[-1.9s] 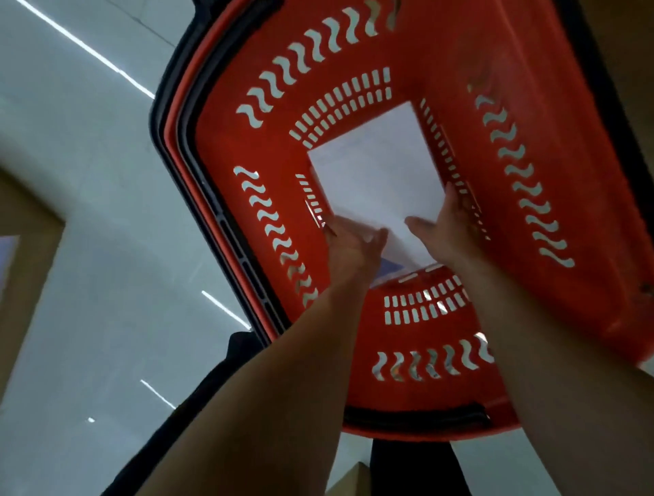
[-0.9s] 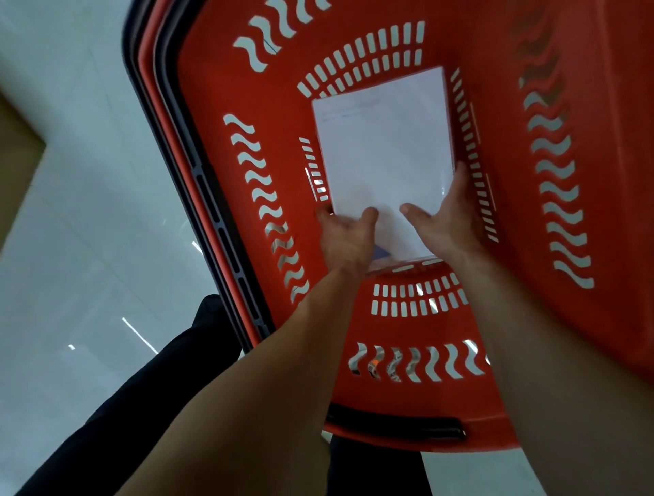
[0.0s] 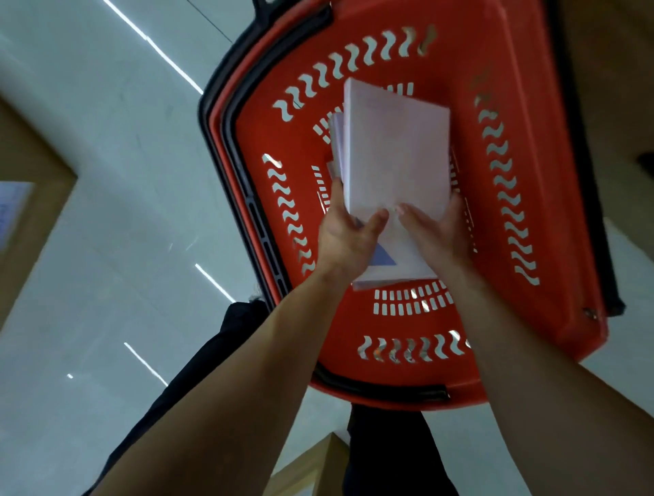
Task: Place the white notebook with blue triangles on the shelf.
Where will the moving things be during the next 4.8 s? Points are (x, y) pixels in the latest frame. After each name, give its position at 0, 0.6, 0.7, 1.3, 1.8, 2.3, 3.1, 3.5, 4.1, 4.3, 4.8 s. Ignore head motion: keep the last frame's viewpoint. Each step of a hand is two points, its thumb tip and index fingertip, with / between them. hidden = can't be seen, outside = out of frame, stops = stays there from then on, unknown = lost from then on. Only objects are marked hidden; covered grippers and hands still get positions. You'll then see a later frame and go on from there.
stack of white notebooks with blue triangle: (395, 182) (109, 146) (123, 168) (81, 183) hidden hidden hidden hidden hidden hidden hidden
left hand: (387, 207)/(351, 175) (163, 207)/(147, 160) (168, 222)/(145, 175) (171, 228)/(133, 186) unknown
right hand: (394, 207)/(438, 185) (240, 206)/(300, 166) (243, 219)/(290, 183) (210, 210)/(278, 164) unknown

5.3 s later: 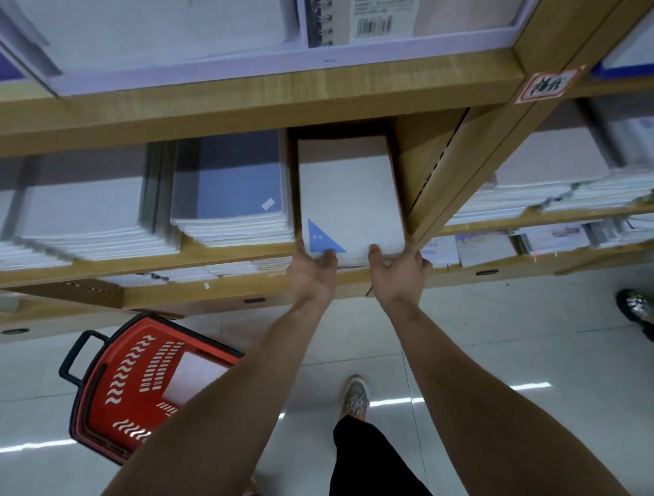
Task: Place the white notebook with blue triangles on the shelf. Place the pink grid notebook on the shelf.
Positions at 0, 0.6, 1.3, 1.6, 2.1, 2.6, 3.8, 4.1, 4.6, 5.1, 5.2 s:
stack of white notebooks with blue triangle: (349, 197) (352, 181) (356, 170) stops
stack of pink grid notebooks: (192, 378) (192, 378) (192, 378) (192, 378) (192, 378) (192, 378) (192, 378) (192, 378) (181, 391) (175, 389) (174, 389)
left hand: (329, 248)/(310, 242) (331, 244)/(316, 223) (326, 253)/(327, 218) (321, 258)/(319, 221) (272, 275)/(272, 248) (155, 361)/(154, 345) (180, 405)/(169, 417) (200, 397)/(196, 407) (201, 392)/(194, 410) (191, 390)/(187, 404) (190, 389)/(186, 403)
right hand: (372, 245)/(403, 239) (365, 245)/(403, 223) (350, 258)/(379, 224) (363, 248)/(373, 218) (320, 219)/(333, 186) (237, 343)/(262, 298) (199, 387)/(202, 365) (209, 381)/(213, 355) (210, 389)/(215, 355) (206, 388)/(214, 354) (204, 388)/(213, 354)

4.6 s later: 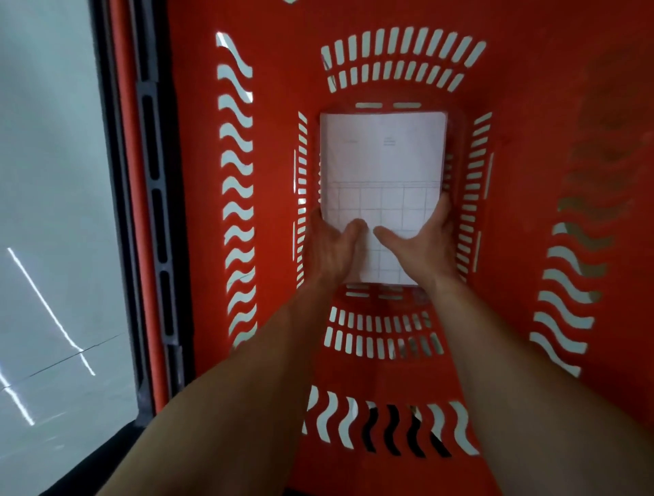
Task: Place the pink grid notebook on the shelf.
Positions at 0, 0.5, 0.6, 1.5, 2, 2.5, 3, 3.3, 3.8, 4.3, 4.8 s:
stack of pink grid notebooks: (382, 196) (390, 189) (391, 187) hidden outside hidden hidden hidden hidden hidden hidden
left hand: (368, 215)/(318, 203) (376, 204)/(328, 186) (379, 202)/(330, 184) unknown
right hand: (376, 227)/(446, 193) (378, 218)/(452, 189) (377, 216)/(451, 188) (320, 123)/(554, 58) outside/(264, 37) outside/(287, 18) unknown

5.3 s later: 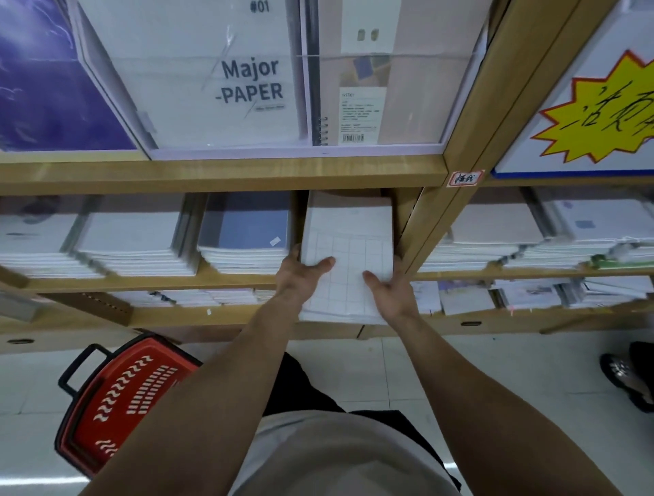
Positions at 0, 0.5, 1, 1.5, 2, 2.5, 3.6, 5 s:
stack of pink grid notebooks: (347, 253) (345, 236) (345, 227) (348, 217) (354, 215) (354, 214) (353, 204) (354, 206)
left hand: (336, 257)/(312, 253) (316, 249)/(313, 240) (321, 253)/(312, 248) (322, 239)/(314, 228) (324, 245)/(320, 226) (314, 277)/(305, 262) (289, 297)/(282, 275) (316, 264)/(319, 271)
right hand: (367, 271)/(384, 254) (360, 258)/(379, 246) (368, 250)/(384, 243) (367, 255)/(398, 235) (372, 263)/(396, 240) (329, 241)/(343, 213) (323, 256)/(344, 226) (362, 293)/(369, 267)

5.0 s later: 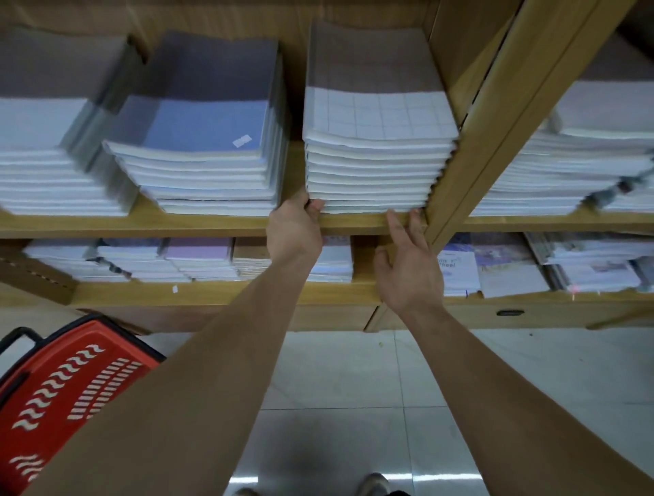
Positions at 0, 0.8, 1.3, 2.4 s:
left hand: (313, 198)/(317, 211) (333, 167)/(305, 127) (317, 151)/(308, 117) (22, 117)/(7, 102)
right hand: (384, 244)/(395, 203) (366, 157)/(385, 117) (358, 145)/(369, 105) (123, 147)/(148, 107)

